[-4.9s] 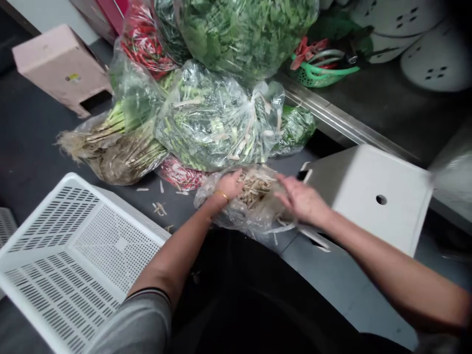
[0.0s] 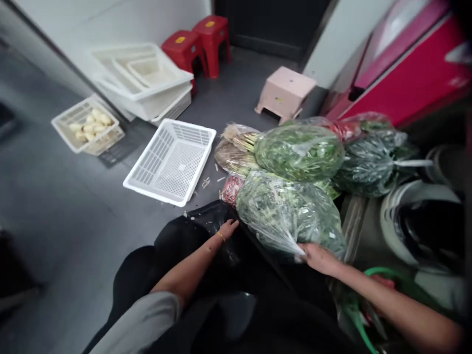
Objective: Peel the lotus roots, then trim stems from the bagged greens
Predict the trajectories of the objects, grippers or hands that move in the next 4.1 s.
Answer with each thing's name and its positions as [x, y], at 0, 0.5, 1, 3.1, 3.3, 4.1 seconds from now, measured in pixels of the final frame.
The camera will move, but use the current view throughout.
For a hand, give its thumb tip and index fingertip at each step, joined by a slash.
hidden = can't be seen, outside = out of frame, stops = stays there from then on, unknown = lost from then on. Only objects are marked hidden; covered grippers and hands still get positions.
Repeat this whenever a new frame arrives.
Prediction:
knotted clear bag of pale stemmed greens: [288, 214] [267, 226] [255, 210] [258, 220] [257, 220] [256, 214]
right hand: [297, 249]/[293, 250] [300, 250]/[294, 255] [264, 201]/[265, 193] [257, 267]/[256, 266] [253, 274]/[251, 270] [266, 258]/[265, 248]

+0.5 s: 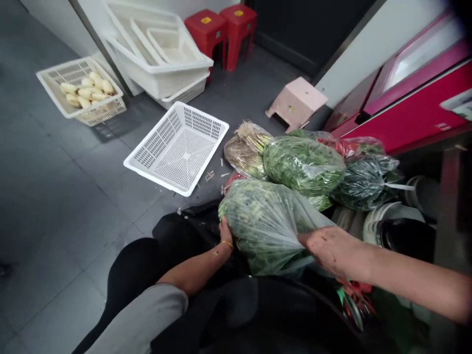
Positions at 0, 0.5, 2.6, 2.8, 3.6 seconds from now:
knotted clear bag of pale stemmed greens: [273, 226] [255, 210] [258, 220] [257, 220] [257, 214]
right hand: [317, 252]/[310, 255] [273, 202]/[273, 196] [261, 264]/[258, 263] [256, 270]/[253, 266] [270, 256]/[269, 247]

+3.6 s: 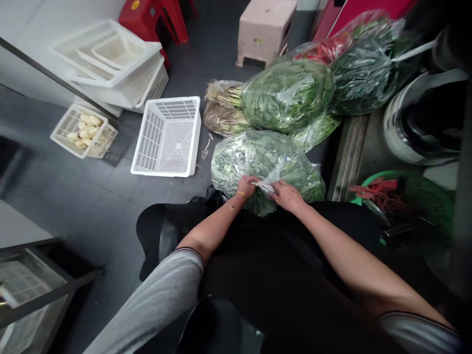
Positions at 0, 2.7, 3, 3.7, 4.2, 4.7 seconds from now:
left hand: [254, 185]/[260, 183] [239, 176]/[238, 177] [263, 194]/[259, 189] [257, 195]/[254, 190] [258, 193]/[258, 191] [258, 184]/[254, 190]
right hand: [272, 193]/[270, 186] [269, 189]/[269, 185] [255, 217]/[251, 215] [265, 200]/[267, 204] [269, 177]/[271, 178] [268, 180]/[265, 176]

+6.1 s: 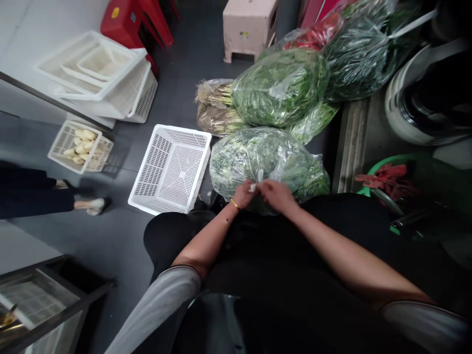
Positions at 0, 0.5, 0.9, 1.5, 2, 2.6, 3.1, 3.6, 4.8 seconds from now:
left hand: [258, 187]/[261, 190] [240, 169]/[242, 186] [240, 163]/[248, 171] [246, 171]/[252, 182] [258, 180]/[260, 181] [257, 180]/[258, 182] [258, 180]/[259, 176] [261, 180]/[262, 182] [258, 182]/[261, 182]
right hand: [262, 181]/[260, 187] [264, 172]/[266, 176] [269, 170]/[266, 169] [259, 171]/[262, 174] [276, 162]/[278, 161] [262, 180]/[259, 178] [263, 175]/[263, 173] [269, 172]/[273, 169] [267, 193]/[262, 190]

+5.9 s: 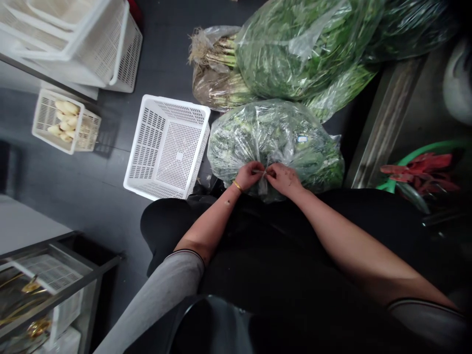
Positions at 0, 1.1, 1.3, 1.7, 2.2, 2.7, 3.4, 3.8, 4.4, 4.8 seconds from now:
left hand: [262, 174]/[263, 172] [269, 173]/[269, 173] [265, 172]/[266, 172] [241, 145]/[243, 148] [267, 167]/[269, 164] [261, 163]/[260, 169] [263, 166]/[262, 169] [263, 169]/[266, 167] [265, 164]/[266, 162] [266, 163]/[267, 161]
right hand: [267, 175]/[266, 174] [269, 174]/[272, 173] [269, 173]/[270, 172] [271, 168]/[271, 171] [274, 166]/[272, 172] [271, 167]/[270, 159] [264, 169]/[264, 172] [270, 163]/[277, 172] [269, 169]/[268, 172] [279, 165]/[278, 169]

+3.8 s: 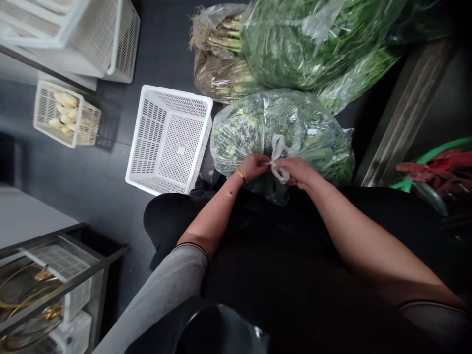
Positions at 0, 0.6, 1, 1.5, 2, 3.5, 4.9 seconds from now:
small dark-handled knife: [432, 198] [432, 198] [432, 198] [432, 198] [432, 198] [432, 198] [442, 181]
left hand: [267, 167]/[270, 166] [269, 162]/[270, 160] [270, 161]/[271, 159] [266, 161]/[267, 163] [267, 159]/[264, 163] [264, 161]/[270, 161] [268, 156]/[265, 157]
right hand: [274, 162]/[282, 171] [273, 168]/[272, 171] [283, 164]/[282, 167] [271, 163]/[269, 160] [271, 163]/[274, 162] [270, 161]/[270, 164] outside/[463, 176]

